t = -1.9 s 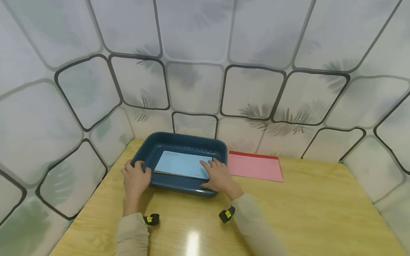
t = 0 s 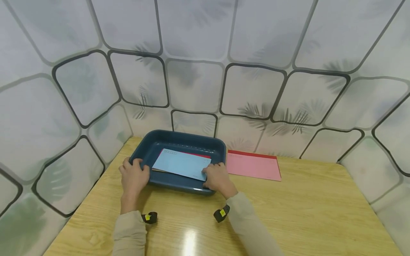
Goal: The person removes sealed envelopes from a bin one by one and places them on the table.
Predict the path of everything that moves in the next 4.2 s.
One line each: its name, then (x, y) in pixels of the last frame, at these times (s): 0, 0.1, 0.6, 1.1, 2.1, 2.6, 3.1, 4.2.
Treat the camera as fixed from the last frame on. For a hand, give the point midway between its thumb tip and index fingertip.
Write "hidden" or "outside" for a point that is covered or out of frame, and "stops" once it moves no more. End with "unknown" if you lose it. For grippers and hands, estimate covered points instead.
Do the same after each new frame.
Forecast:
light blue envelope: (182, 164) (182, 164) (183, 164) (183, 165) (183, 161) (184, 158) stops
right hand: (203, 179) (203, 179) (203, 180) (204, 181) (203, 177) (201, 170) (200, 166) (207, 159)

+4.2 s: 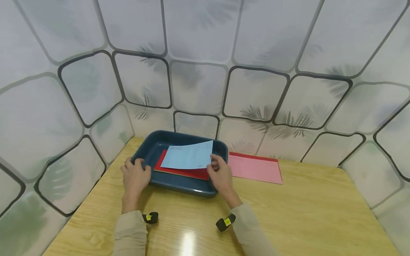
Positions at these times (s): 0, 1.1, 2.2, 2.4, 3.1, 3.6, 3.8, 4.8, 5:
light blue envelope: (188, 156) (215, 165) (246, 162) (251, 163) (264, 171) (257, 173) stops
right hand: (209, 160) (246, 165) (274, 170) (279, 172) (289, 181) (285, 183) stops

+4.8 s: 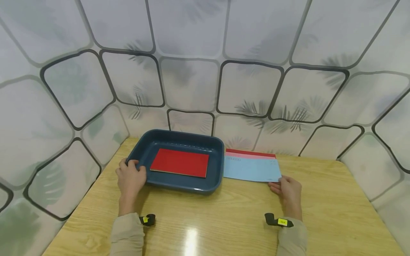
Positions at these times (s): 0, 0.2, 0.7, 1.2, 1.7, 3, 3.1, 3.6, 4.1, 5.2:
right hand: (281, 178) (282, 178) (287, 179) (287, 180) (285, 179) (222, 164) (212, 165) (191, 167) (184, 168) (185, 170)

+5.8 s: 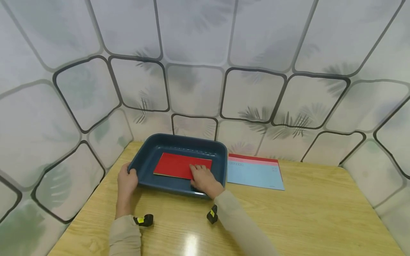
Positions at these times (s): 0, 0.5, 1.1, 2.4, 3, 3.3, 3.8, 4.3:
red envelope: (183, 166) (183, 165) (183, 164) (179, 166) (187, 167) (194, 167) (208, 165) (219, 167)
right hand: (190, 173) (191, 173) (193, 177) (192, 171) (200, 169) (207, 169) (223, 170) (235, 170)

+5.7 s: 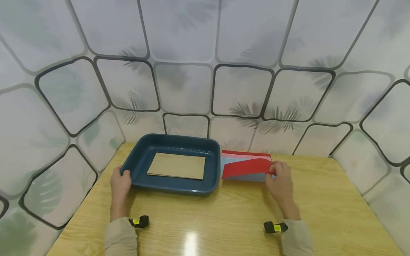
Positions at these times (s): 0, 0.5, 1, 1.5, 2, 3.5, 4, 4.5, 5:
right hand: (271, 173) (272, 175) (268, 178) (263, 178) (263, 177) (263, 179) (262, 180) (263, 179) (266, 182)

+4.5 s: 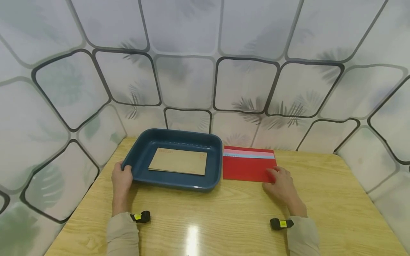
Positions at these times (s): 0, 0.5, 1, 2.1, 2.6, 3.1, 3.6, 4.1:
right hand: (266, 176) (269, 179) (269, 181) (270, 177) (259, 170) (234, 170) (203, 164) (189, 164)

